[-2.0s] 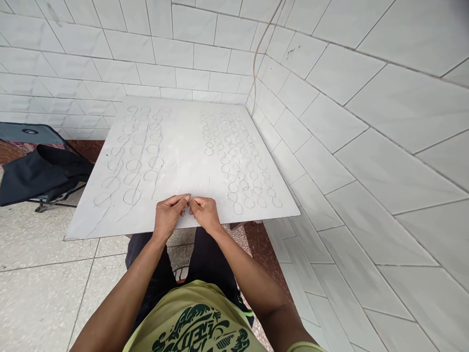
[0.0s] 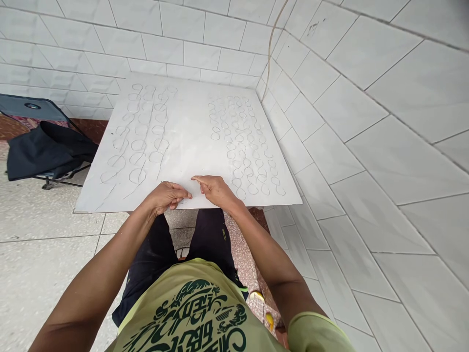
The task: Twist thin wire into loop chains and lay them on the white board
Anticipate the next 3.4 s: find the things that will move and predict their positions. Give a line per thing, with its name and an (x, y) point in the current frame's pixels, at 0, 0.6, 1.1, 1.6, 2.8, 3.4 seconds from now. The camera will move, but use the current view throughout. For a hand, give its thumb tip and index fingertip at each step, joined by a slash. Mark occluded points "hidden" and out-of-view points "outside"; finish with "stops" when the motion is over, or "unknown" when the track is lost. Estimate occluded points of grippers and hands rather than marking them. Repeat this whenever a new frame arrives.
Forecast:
thin wire piece: (191, 186) (188, 183) (188, 172) (187, 180) (189, 183) (189, 185)
left hand: (193, 197)/(186, 197) (195, 196)/(189, 196) (193, 181)/(190, 186) (184, 177)/(184, 169) (186, 181)/(185, 189) (185, 186)/(179, 195)
right hand: (202, 184)/(189, 181) (197, 180)/(185, 179) (194, 177)/(191, 182) (192, 184)/(191, 190) (193, 190)/(192, 195) (196, 187)/(193, 198)

